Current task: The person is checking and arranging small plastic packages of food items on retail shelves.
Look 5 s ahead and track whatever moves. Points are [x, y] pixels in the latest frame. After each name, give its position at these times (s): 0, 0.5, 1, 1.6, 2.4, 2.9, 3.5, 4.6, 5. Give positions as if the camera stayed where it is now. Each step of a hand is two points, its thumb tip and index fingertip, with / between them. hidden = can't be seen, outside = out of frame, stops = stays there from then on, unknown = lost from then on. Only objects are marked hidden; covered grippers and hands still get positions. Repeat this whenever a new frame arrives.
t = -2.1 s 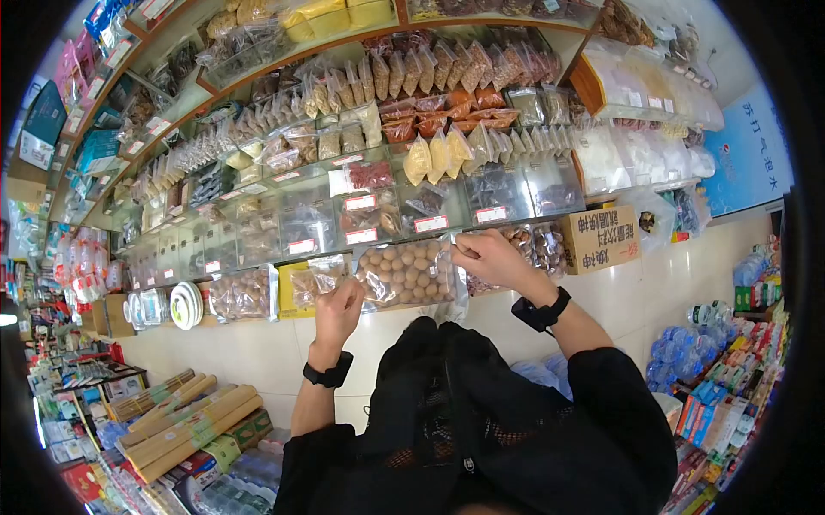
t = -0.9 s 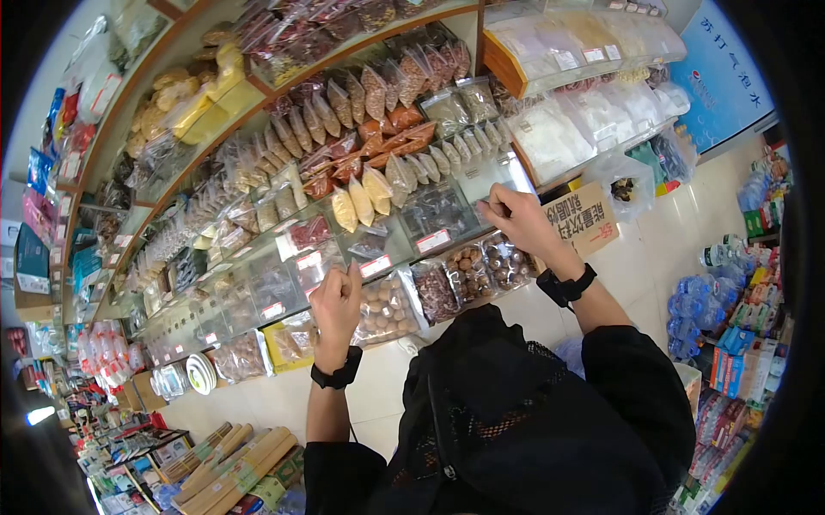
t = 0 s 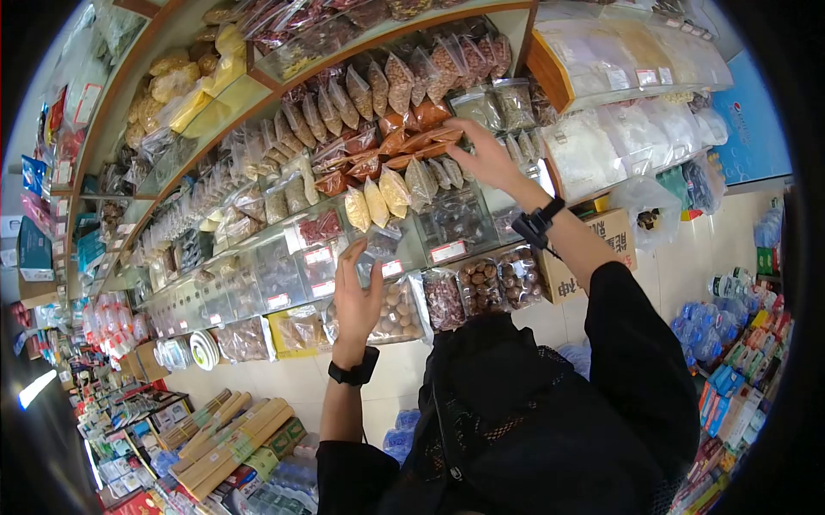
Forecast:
left hand: [379, 262]/[366, 242] [362, 286]/[350, 268] [347, 289]/[335, 276] [292, 338]/[281, 323] [254, 314]/[245, 299] [280, 208]/[269, 195] [292, 171]/[273, 159] [286, 160]/[273, 156] [284, 160]/[273, 156]
right hand: [447, 140]/[446, 113] [407, 96]/[400, 73] [411, 111]/[411, 82] [406, 197]/[408, 171] [371, 178]/[374, 158] [374, 122]/[383, 103] [366, 117]/[379, 98] [371, 115]/[393, 93] [367, 114]/[385, 92]

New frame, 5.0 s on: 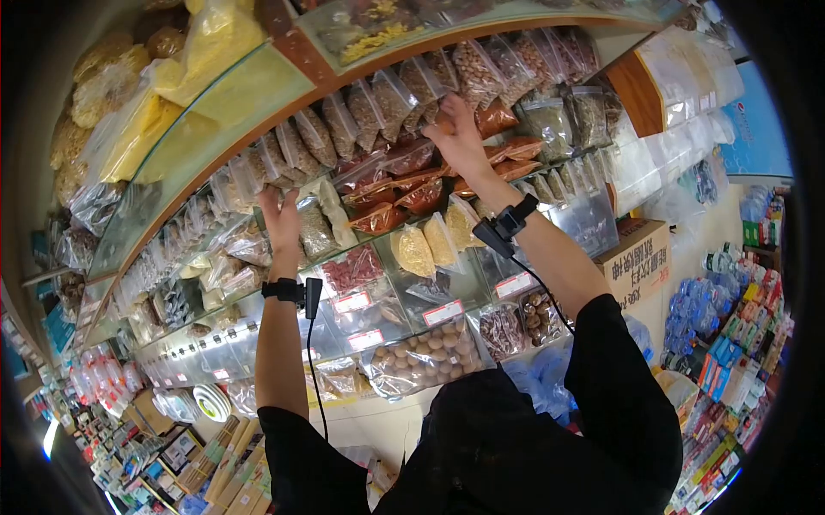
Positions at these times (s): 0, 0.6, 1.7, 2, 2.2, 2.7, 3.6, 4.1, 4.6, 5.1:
bunch of clear bags of brown spices: [351, 122] [344, 123] [339, 129] [342, 127] [340, 126] [340, 124] [333, 125] stops
left hand: [288, 189]/[268, 183] [278, 193]/[269, 184] [297, 186]/[290, 183] [304, 178]/[293, 175] [304, 178]/[297, 183] [311, 170]/[303, 177] [300, 169]/[294, 181] [301, 168]/[291, 172] [300, 168]/[292, 173] [302, 170]/[292, 182]
right hand: [421, 122]/[442, 89] [418, 117]/[432, 80] [384, 129]/[413, 77] [387, 131]/[424, 110] [386, 125]/[431, 123] [384, 127]/[431, 125] [379, 129]/[407, 95] [381, 161]/[424, 146] [383, 139]/[411, 109] [379, 146]/[401, 89]

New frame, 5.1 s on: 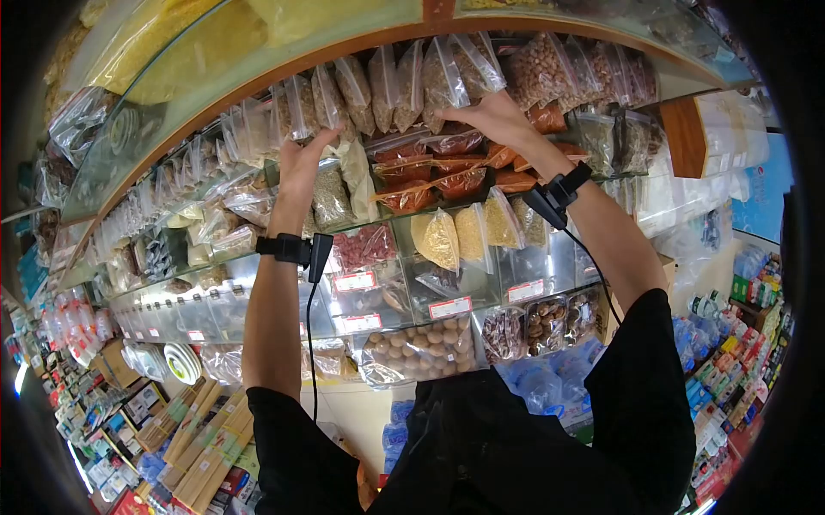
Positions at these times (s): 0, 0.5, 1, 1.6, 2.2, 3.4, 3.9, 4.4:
bunch of clear bags of brown spices: [391, 88] [391, 136] [389, 327] [421, 401] [538, 339] [526, 287] stops
left hand: [345, 123]/[322, 136] [326, 184]/[322, 182] [348, 364]/[346, 354] [390, 420]/[387, 407] [503, 369]/[489, 351] [492, 316]/[446, 288] [499, 314]/[456, 289] [489, 313]/[438, 288]
right hand: [438, 117]/[468, 64] [455, 180]/[523, 199] [456, 356]/[464, 303] [470, 410]/[486, 363] [573, 352]/[586, 297] [561, 306]/[580, 257] [553, 298]/[575, 258] [562, 310]/[591, 263]

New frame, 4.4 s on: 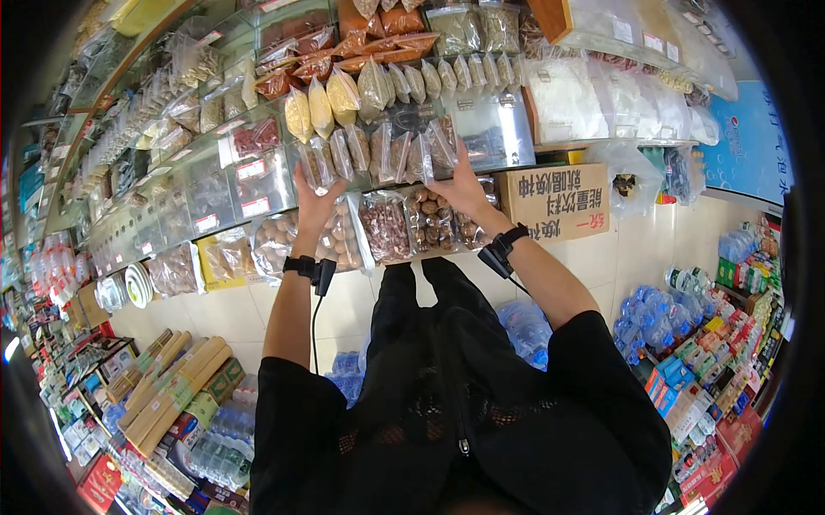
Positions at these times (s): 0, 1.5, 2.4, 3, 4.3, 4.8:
bunch of clear bags of peanuts: [393, 4] [393, 4] [393, 4] outside [293, 6] [255, 23]
left hand: [343, 178]/[300, 158] [323, 211]/[311, 185] [267, 84]/[261, 65] outside [272, 30]/[223, 34] [241, 43]/[198, 56]
right hand: [427, 180]/[457, 133] [457, 164]/[482, 135] outside outside [309, 16]/outside [275, 27]/outside

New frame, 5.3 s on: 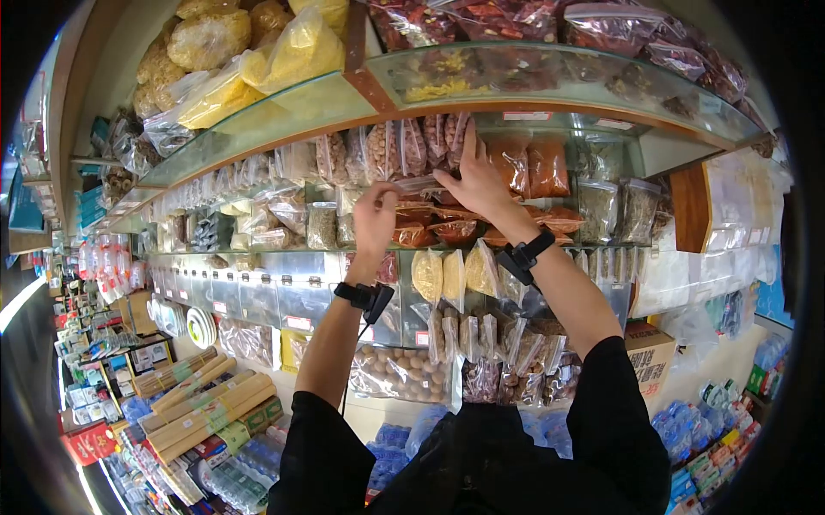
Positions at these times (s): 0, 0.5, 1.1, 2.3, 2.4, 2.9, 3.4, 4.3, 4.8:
bunch of clear bags of brown spices: [496, 341] [496, 341] [496, 341] [496, 341] [496, 341] [511, 325] [510, 336] stops
bunch of clear bags of peanuts: [393, 148] [400, 144] [391, 148] [403, 172] stops
left hand: [396, 190]/[401, 184] [396, 172]/[398, 169] [380, 317]/[379, 299] [413, 393]/[405, 374] [418, 386]/[408, 365] [450, 357]/[414, 321] [465, 355]/[438, 324] [475, 348]/[438, 309] [471, 357]/[441, 318]
right hand: [437, 166]/[472, 118] [447, 163]/[475, 116] [445, 160]/[473, 108] [600, 343]/[613, 320] [595, 328]/[609, 306] [582, 313]/[599, 301] [573, 338]/[594, 317] [558, 332]/[575, 312] [546, 367]/[576, 322]

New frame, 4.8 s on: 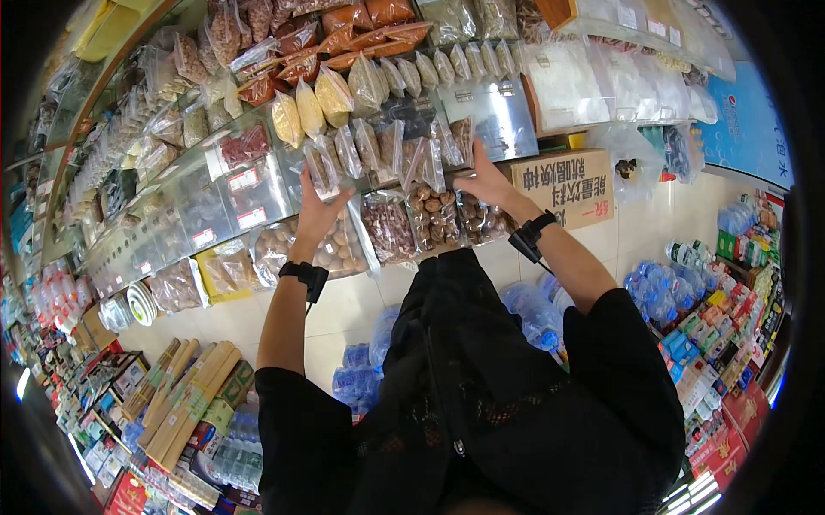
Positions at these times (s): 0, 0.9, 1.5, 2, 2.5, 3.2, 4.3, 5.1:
bunch of clear bags of brown spices: [387, 154] [381, 138] [376, 135] [390, 149] [390, 142] [382, 135] [386, 132] [392, 129]
single clear bag of brown spice: [420, 165] [406, 139] [406, 140] [410, 177] [424, 179] [393, 194] [404, 185] [462, 139]
left hand: [352, 185]/[310, 154] [357, 175]/[320, 158] [349, 170]/[306, 158] [369, 174]/[351, 159] [378, 173]/[349, 157] [367, 177]/[326, 168] [393, 203]/[385, 203] [466, 147]/[456, 145]
right hand: [448, 181]/[466, 128] [415, 159]/[460, 125] [414, 151]/[450, 115] [429, 168]/[456, 126] [427, 159]/[454, 114] [422, 150]/[454, 108] [423, 144]/[459, 100] [455, 121]/[453, 111]

